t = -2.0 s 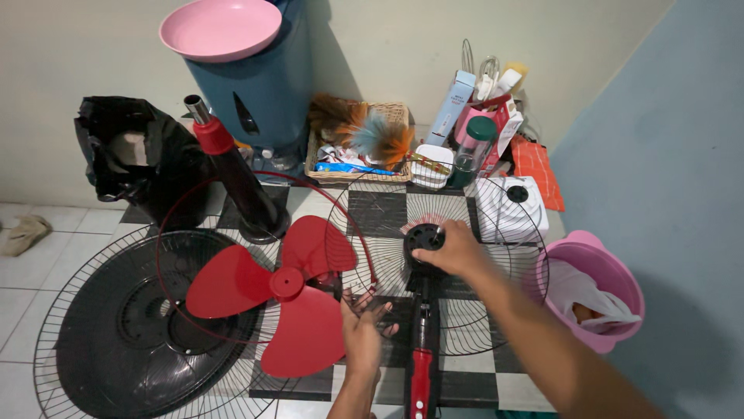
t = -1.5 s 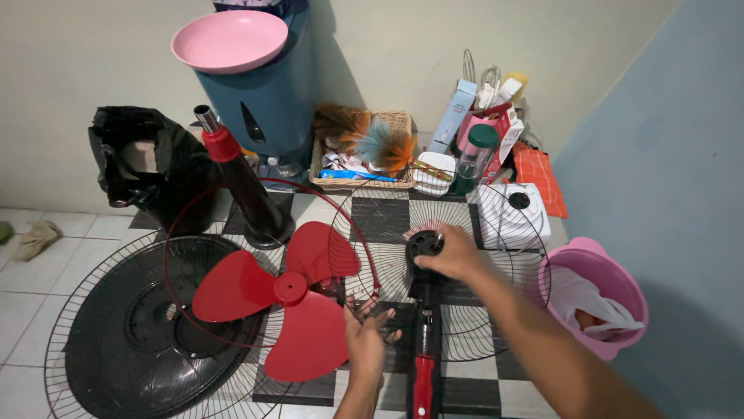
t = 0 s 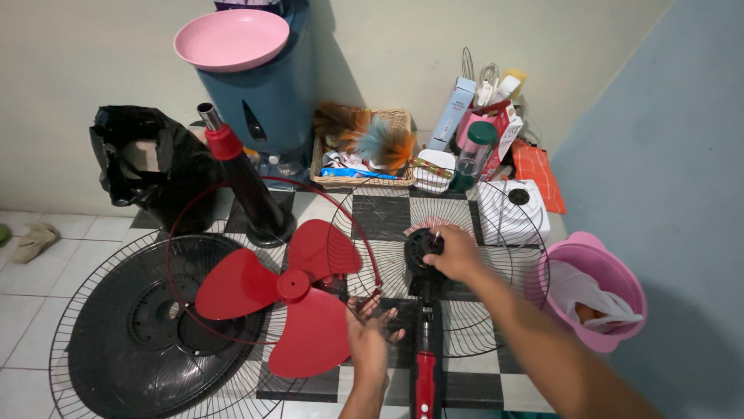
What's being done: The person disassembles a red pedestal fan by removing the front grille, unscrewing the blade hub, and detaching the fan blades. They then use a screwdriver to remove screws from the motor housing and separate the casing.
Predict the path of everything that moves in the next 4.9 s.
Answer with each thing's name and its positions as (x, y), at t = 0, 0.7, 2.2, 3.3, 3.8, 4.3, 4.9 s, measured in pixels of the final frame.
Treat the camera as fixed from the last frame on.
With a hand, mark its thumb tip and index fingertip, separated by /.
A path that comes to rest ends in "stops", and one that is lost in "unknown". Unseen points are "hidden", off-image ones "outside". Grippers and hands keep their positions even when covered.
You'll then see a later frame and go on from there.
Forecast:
right hand: (425, 261)/(434, 233) (430, 258)/(432, 223) (424, 257)/(445, 221) (424, 256)/(438, 224) (426, 255)/(442, 215) (430, 261)/(435, 229) (426, 260)/(430, 224)

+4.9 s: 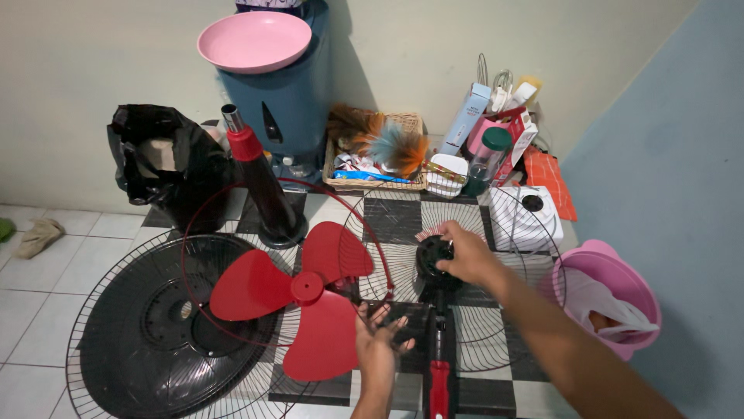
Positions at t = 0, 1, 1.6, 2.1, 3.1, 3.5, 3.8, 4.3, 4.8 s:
black wire rear fan grille: (446, 267) (447, 269) (444, 266) (443, 266) (441, 266) (442, 266) (442, 265) (439, 257) (423, 257)
black plastic lock nut: (442, 251) (441, 254) (439, 253) (441, 253) (440, 253) (439, 252) (438, 249) (438, 241) (511, 227)
right hand: (439, 266)/(443, 230) (444, 271)/(438, 242) (440, 274)/(432, 235) (439, 271)/(440, 234) (433, 266)/(440, 237) (431, 265)/(444, 234) (431, 264)/(442, 228) (431, 252)/(439, 220) (511, 207)/(503, 205)

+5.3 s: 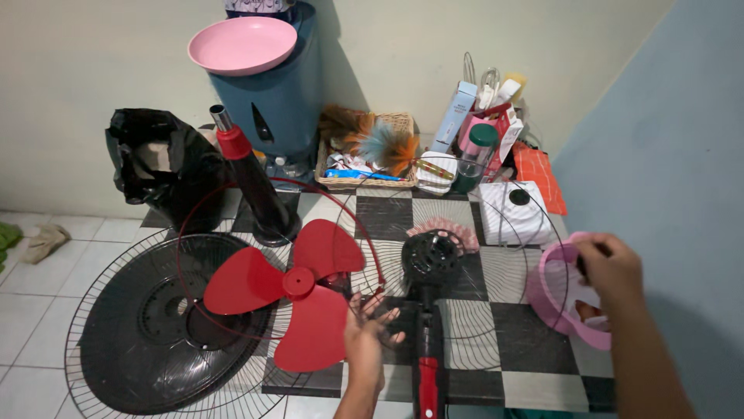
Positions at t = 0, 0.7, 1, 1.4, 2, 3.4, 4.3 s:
black wire rear fan grille: (451, 258) (407, 245) (351, 284) (209, 338) (141, 332) (188, 316) (246, 309)
black plastic lock nut: (591, 261) (548, 277) (490, 280) (379, 291) (302, 275) (314, 277) (345, 298)
left hand: (377, 324)/(361, 292) (326, 352)/(314, 313) (271, 413)/(263, 370) outside outside outside outside
right hand: (577, 244)/(577, 244) (566, 257)/(547, 247) (504, 265)/(483, 261) (371, 294)/(373, 275) (303, 286)/(305, 259) (329, 287)/(330, 255) (373, 311)/(366, 284)

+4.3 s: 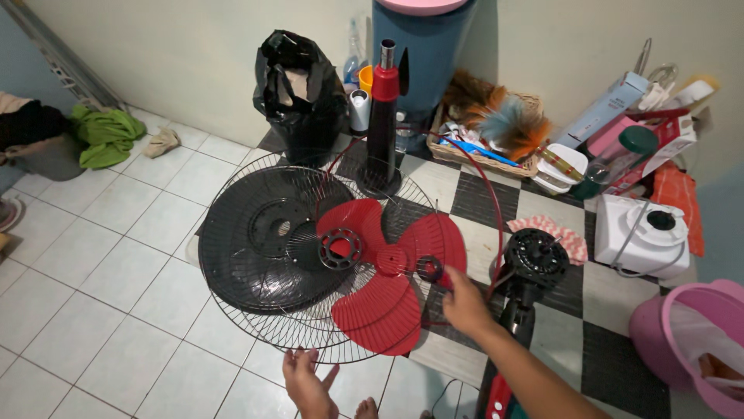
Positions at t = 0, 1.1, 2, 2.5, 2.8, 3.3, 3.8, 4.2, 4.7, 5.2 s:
black fan motor housing with red control column: (530, 270) (530, 276) (665, 213) (655, 218) (667, 234) (565, 230) (594, 244) (592, 271) hidden hidden
left hand: (310, 355)/(292, 351) (476, 355)/(479, 353) (694, 279)/(637, 220) (704, 269)/(596, 202) (648, 271)/(608, 208) (508, 234)/(526, 201) (519, 242)/(543, 216) (531, 250)/(572, 221) unknown
right hand: (448, 293)/(448, 263) (505, 330)/(512, 330) (589, 277)/(624, 268) (581, 282)/(639, 263) (574, 304)/(625, 287) (598, 300)/(609, 282) (670, 252)/(675, 224) (717, 231)/(712, 214) (490, 214)/(477, 206) (443, 226)/(434, 220)

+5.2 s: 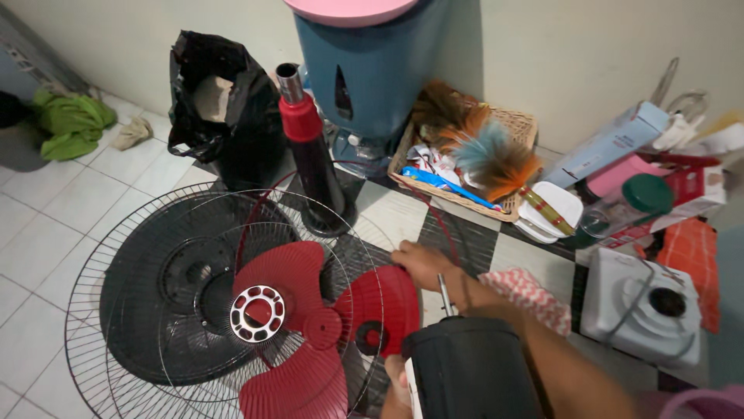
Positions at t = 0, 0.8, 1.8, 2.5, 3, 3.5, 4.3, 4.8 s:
black fan motor housing with red control column: hidden hidden hidden (491, 372) (511, 365) (534, 351) (543, 343) (561, 362)
screwdriver with black and red handle: hidden hidden (381, 224) (513, 132) (709, 110) outside outside outside
right hand: (404, 272)/(394, 263) (420, 275)/(414, 271) (421, 248)/(419, 244) (506, 195)/(503, 203) (643, 194)/(614, 212) (706, 334)/(689, 332) (694, 380)/(675, 370) (712, 392)/(683, 377)

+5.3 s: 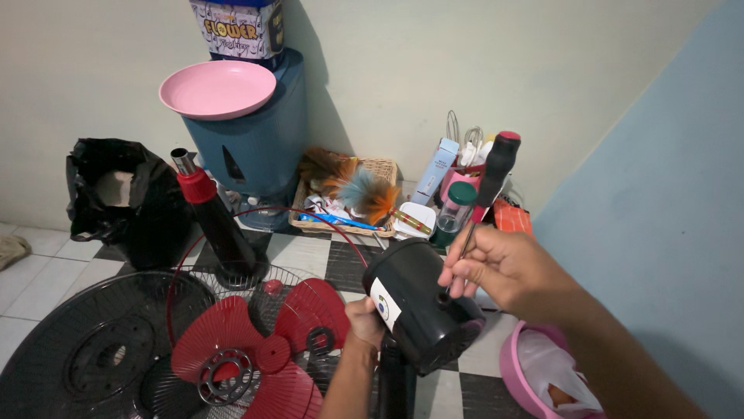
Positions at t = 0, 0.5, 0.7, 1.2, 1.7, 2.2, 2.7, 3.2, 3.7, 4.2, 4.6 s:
screwdriver with black and red handle: (477, 216) (478, 220) (482, 219) (484, 230) (487, 233) (474, 223) (476, 230) (482, 222) (471, 218) (474, 228) (469, 233)
left hand: (370, 304)/(410, 265) (372, 303)/(411, 270) (372, 303)/(410, 269) (373, 302)/(411, 268) (372, 305)/(410, 275) (371, 305)/(412, 270) (371, 305)/(410, 267) (373, 305)/(412, 275) (369, 303)/(406, 278) (370, 304)/(407, 284) (370, 302)/(403, 285)
right hand: (461, 266)/(452, 267) (461, 271)/(452, 272) (463, 271)/(456, 274) (458, 279)/(454, 280) (454, 283)/(455, 283) (458, 273)/(447, 274) (452, 282)/(452, 279) (448, 277)/(444, 258) (511, 158)/(486, 108) (505, 182)/(486, 152) (482, 183)/(493, 163)

